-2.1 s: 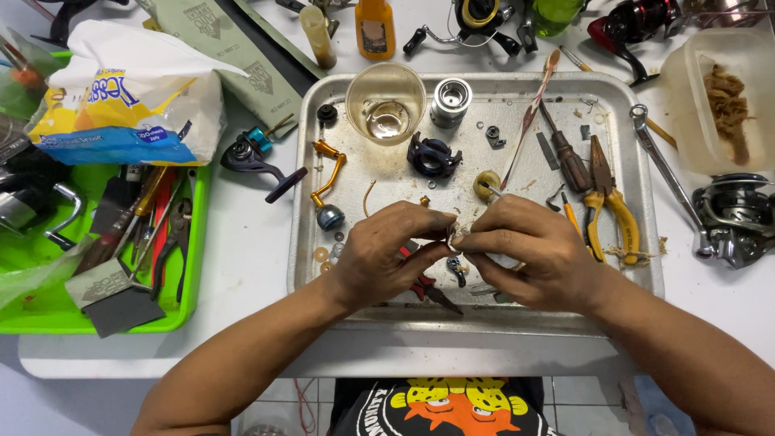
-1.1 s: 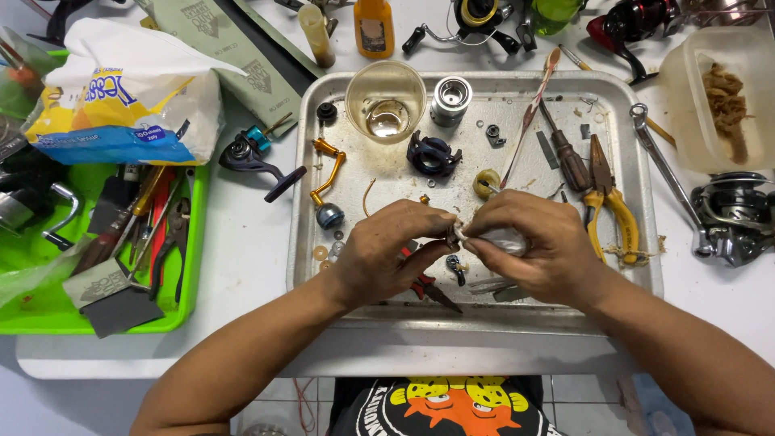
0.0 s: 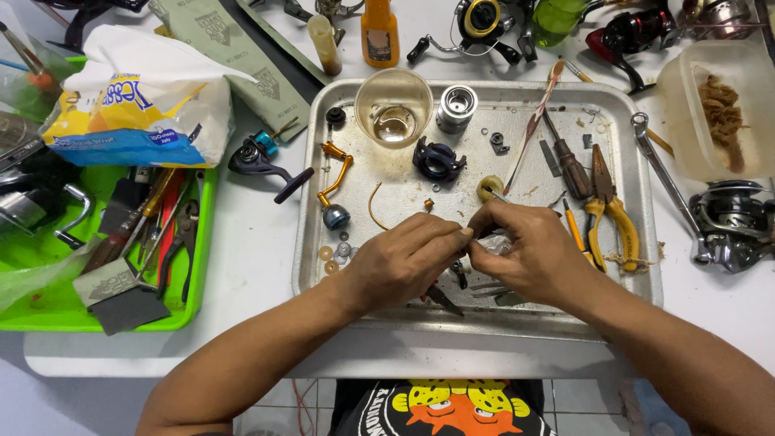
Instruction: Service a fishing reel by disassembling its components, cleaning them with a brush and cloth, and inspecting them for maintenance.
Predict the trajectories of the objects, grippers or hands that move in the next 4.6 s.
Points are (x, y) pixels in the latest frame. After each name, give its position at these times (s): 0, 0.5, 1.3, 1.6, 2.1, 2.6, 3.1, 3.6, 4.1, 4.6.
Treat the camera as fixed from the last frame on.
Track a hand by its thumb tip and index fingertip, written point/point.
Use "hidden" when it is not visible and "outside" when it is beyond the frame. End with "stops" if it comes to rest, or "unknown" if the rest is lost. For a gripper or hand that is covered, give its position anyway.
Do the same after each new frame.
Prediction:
crumpled white tissue: (495, 243) (499, 240) (500, 237) (499, 240) (509, 233) (501, 234) (486, 245) (491, 244) (509, 230) (497, 251)
left hand: (460, 248)/(467, 239) (463, 254)/(469, 237) (460, 248)/(466, 220) (460, 252)/(471, 233) (457, 252)/(463, 214) (459, 261)/(465, 224) (456, 264)/(464, 229) (453, 264)/(460, 233) (459, 267)/(463, 228) (460, 251)/(458, 227)
right hand: (460, 243)/(471, 236) (468, 246)/(471, 240) (465, 240)/(467, 230) (460, 242)/(471, 235) (479, 231)/(476, 217) (476, 230)/(466, 234) (470, 251)/(464, 251) (471, 248)/(466, 247) (488, 228)/(488, 219) (468, 245)/(464, 240)

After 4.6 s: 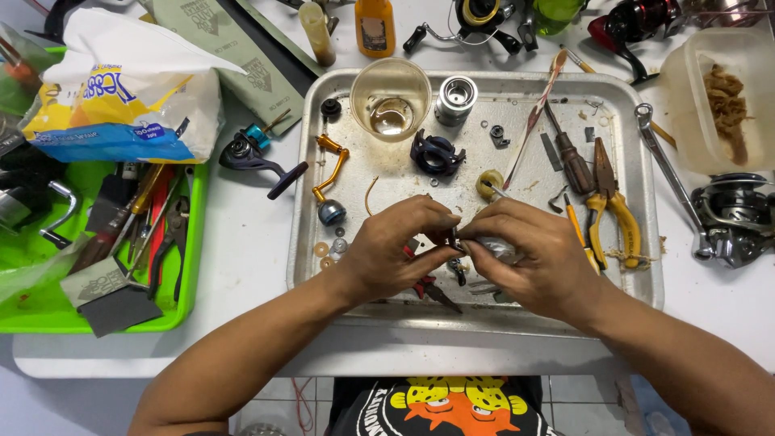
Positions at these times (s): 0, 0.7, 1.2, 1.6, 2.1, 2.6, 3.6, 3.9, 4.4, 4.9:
small dark and silver reel cover piece: (452, 237) (449, 231) (454, 239) (453, 244) (451, 250) (437, 220) (449, 244) (456, 241) (451, 238) (451, 230)
crumpled white tissue: (496, 248) (498, 238) (494, 239) (496, 241) (500, 254) (505, 245) (496, 248) (491, 247) (499, 245) (515, 239)
left hand: (458, 248)/(456, 223) (455, 235)/(451, 218) (457, 239)/(458, 231) (458, 244)/(462, 234) (458, 261)/(455, 238) (438, 241)/(452, 200) (456, 256)/(467, 231) (458, 263)/(462, 229) (452, 257)/(451, 222) (456, 255)/(462, 212)
right hand: (466, 242)/(463, 237) (464, 245)/(463, 232) (460, 245)/(461, 240) (462, 250)/(463, 245) (470, 260)/(460, 257) (495, 237)/(490, 234) (462, 242)/(459, 231) (455, 247)/(466, 243) (463, 243)/(457, 246) (487, 236)/(480, 229)

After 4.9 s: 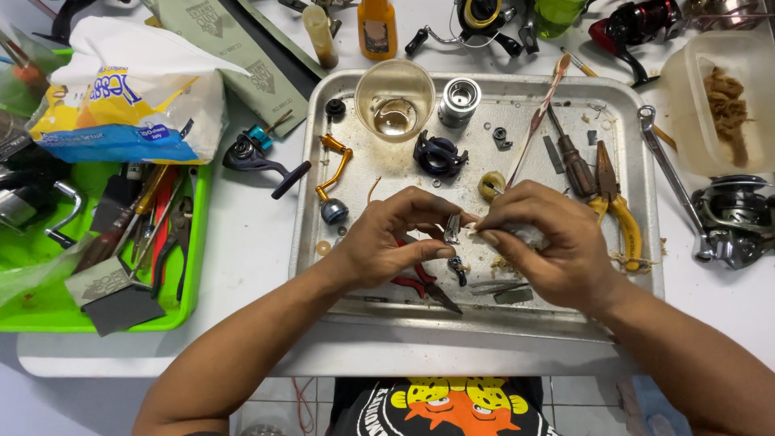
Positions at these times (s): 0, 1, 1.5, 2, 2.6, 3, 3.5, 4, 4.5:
small dark and silver reel cover piece: (452, 229) (466, 230) (468, 229) (462, 222) (367, 302) (367, 302) (395, 273) (428, 237) (471, 192)
crumpled white tissue: (515, 237) (491, 242) (499, 241) (505, 225) (513, 223) (529, 213) (547, 258) (563, 298) (563, 298)
left hand: (456, 254)/(462, 211) (462, 247)/(468, 233) (458, 242)/(464, 231) (451, 223)/(462, 215) (442, 210)/(448, 207) (405, 236)/(403, 214) (322, 276)/(322, 271) (345, 274)/(344, 272) (465, 187)/(471, 187)
right hand: (487, 235)/(480, 228) (463, 228)/(470, 224) (480, 221)/(475, 222) (478, 220)/(474, 206) (482, 214)/(481, 209) (510, 205)/(502, 197) (530, 287)/(519, 247) (534, 264)/(520, 228) (461, 201)/(475, 178)

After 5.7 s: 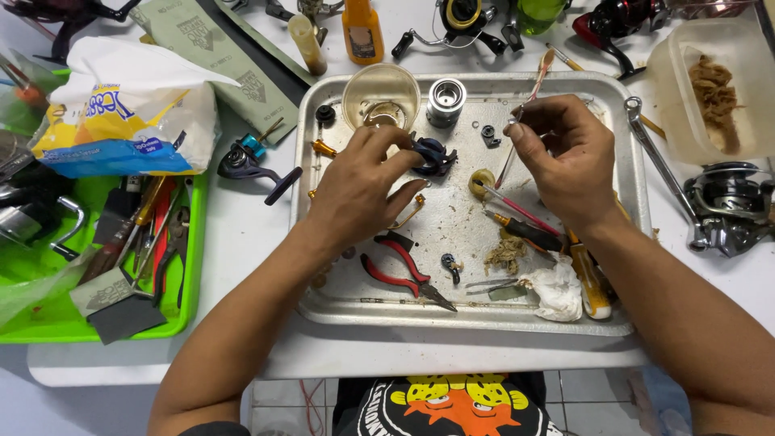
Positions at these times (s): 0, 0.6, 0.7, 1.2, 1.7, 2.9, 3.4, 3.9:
small dark and silver reel cover piece: (511, 124) (512, 119) (512, 118) (494, 146) (474, 175) (455, 186) (447, 185) (446, 188)
dark blue reel rotor: (432, 157) (439, 154) (441, 154) (449, 150) (431, 155) (421, 173) (424, 175) (427, 179)
left hand: (417, 179)/(418, 162) (439, 161)/(442, 153) (441, 160)/(443, 151) (452, 173)/(441, 130) (437, 183)/(404, 132) (451, 205)/(416, 122) (438, 202)/(411, 120) (442, 208)/(423, 127)
right hand: (514, 123)/(526, 109) (506, 131)/(518, 116) (506, 131)/(518, 115) (492, 152)/(493, 135) (476, 184)/(472, 167) (450, 196)/(463, 175) (445, 192)/(453, 172) (444, 204)/(438, 190)

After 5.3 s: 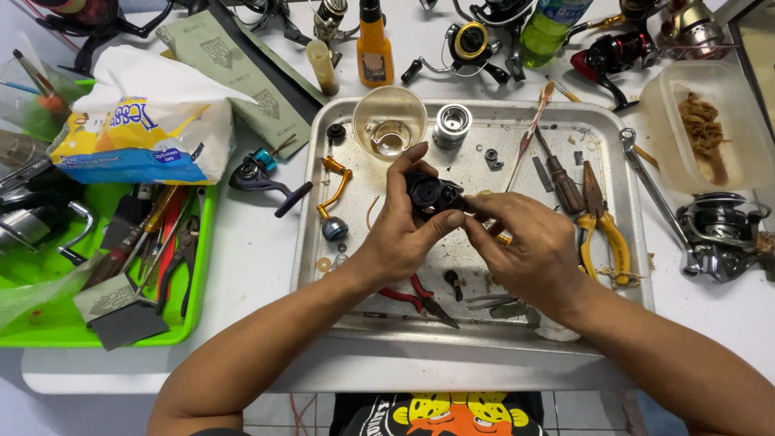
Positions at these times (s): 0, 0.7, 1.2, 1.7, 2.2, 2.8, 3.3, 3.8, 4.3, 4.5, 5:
small dark and silver reel cover piece: (461, 203) (454, 243) (455, 240) (444, 261) (451, 251) (461, 239) (465, 221) (455, 209) stops
dark blue reel rotor: (434, 196) (427, 189) (417, 190) (416, 227) (414, 231) (423, 248) stops
small pink-handled brush: (515, 227) (515, 227) (515, 227) (515, 227) (515, 227) (515, 227) (515, 227) (510, 228) (545, 201) (550, 202) (522, 185)
left hand: (455, 216)/(422, 148) (447, 203)/(427, 146) (418, 187)/(423, 148) (386, 168)/(445, 179) (395, 168)/(445, 186) (447, 206)/(448, 208) (465, 230)/(471, 212) (449, 216)/(459, 203) stops
right hand: (462, 214)/(468, 202) (473, 208)/(473, 201) (456, 247)/(471, 228) (467, 239)/(475, 233) (451, 268)/(459, 246) (471, 250)/(478, 234) (476, 233)/(483, 219) (517, 241)/(542, 245) (548, 197)/(526, 189) (545, 213)/(524, 197) (509, 191)/(503, 186)

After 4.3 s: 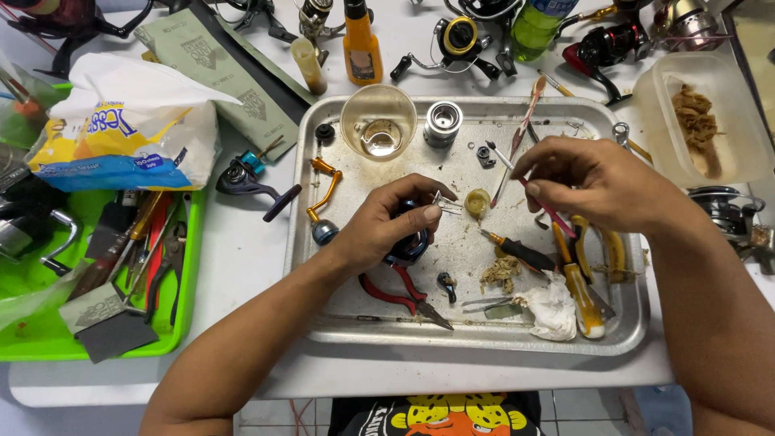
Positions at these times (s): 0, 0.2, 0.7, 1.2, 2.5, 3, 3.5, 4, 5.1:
small dark and silver reel cover piece: (446, 205) (444, 206) (446, 207) (448, 210) (463, 230) (463, 231) (463, 232) (466, 237) (468, 236)
small pink-handled brush: (535, 194) (539, 194) (512, 178) (506, 185) (530, 232) (532, 231) (532, 228) (537, 223) (528, 235)
left hand: (438, 213)/(450, 198) (436, 212)/(448, 199) (435, 210)/(450, 196) (436, 216)/(453, 201) (455, 244)/(468, 223) (456, 244)/(470, 223) (456, 245)/(470, 223) (462, 254)/(474, 229) (460, 250)/(473, 229)
right hand: (538, 190)/(517, 182) (535, 206)/(514, 190) (499, 185)/(493, 180) (501, 192)/(497, 187) (497, 234)/(488, 229) (503, 237)/(494, 232) (503, 236)/(491, 231) (513, 229)/(502, 227) (493, 239)/(499, 234)

